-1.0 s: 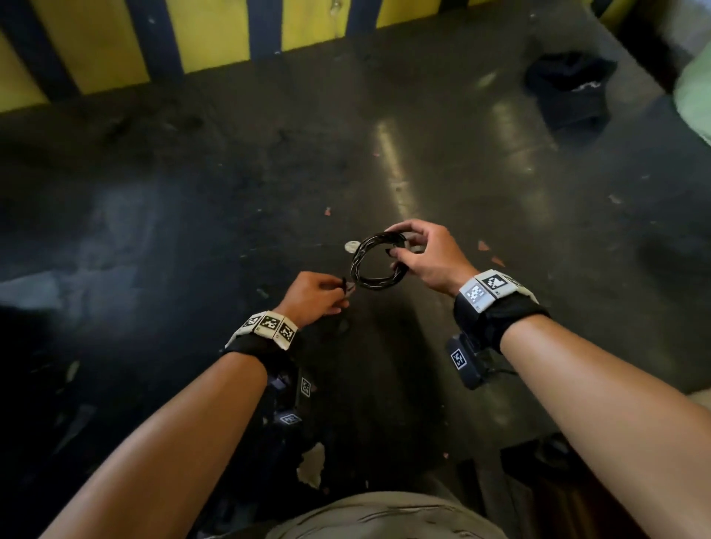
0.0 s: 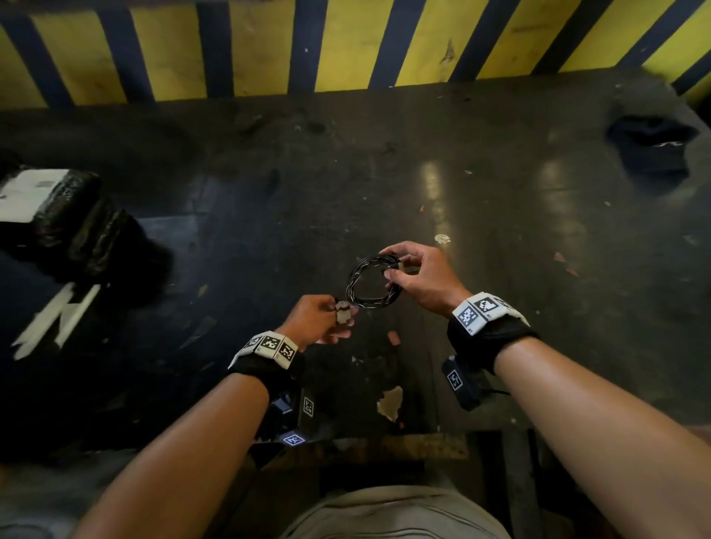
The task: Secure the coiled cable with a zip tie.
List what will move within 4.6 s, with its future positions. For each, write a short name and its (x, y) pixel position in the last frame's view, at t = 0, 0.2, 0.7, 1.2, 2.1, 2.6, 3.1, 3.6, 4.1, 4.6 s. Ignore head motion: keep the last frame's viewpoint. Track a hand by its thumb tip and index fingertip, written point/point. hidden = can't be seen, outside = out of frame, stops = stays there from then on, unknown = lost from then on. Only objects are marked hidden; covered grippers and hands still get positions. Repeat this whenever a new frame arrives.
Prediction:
coiled black cable: (374, 282) (369, 293) (358, 310) (361, 313) (375, 318) (375, 318) (380, 317) (382, 320) (383, 326) (378, 334)
left hand: (347, 313)/(349, 313) (345, 327)/(330, 328) (328, 346)/(328, 341) (320, 345)/(329, 348) (339, 347)/(349, 353) (353, 334)/(361, 330) (350, 351)/(364, 338) (358, 348)/(366, 340) (358, 353)/(367, 349) (355, 356)/(361, 355)
right hand: (385, 276)/(380, 257) (379, 288)/(374, 269) (370, 305)/(365, 286) (372, 308)/(367, 289) (387, 311)/(382, 294) (387, 310)/(381, 292) (393, 307)/(388, 292) (396, 310)/(391, 294) (399, 319)/(396, 301) (389, 326)/(388, 310)

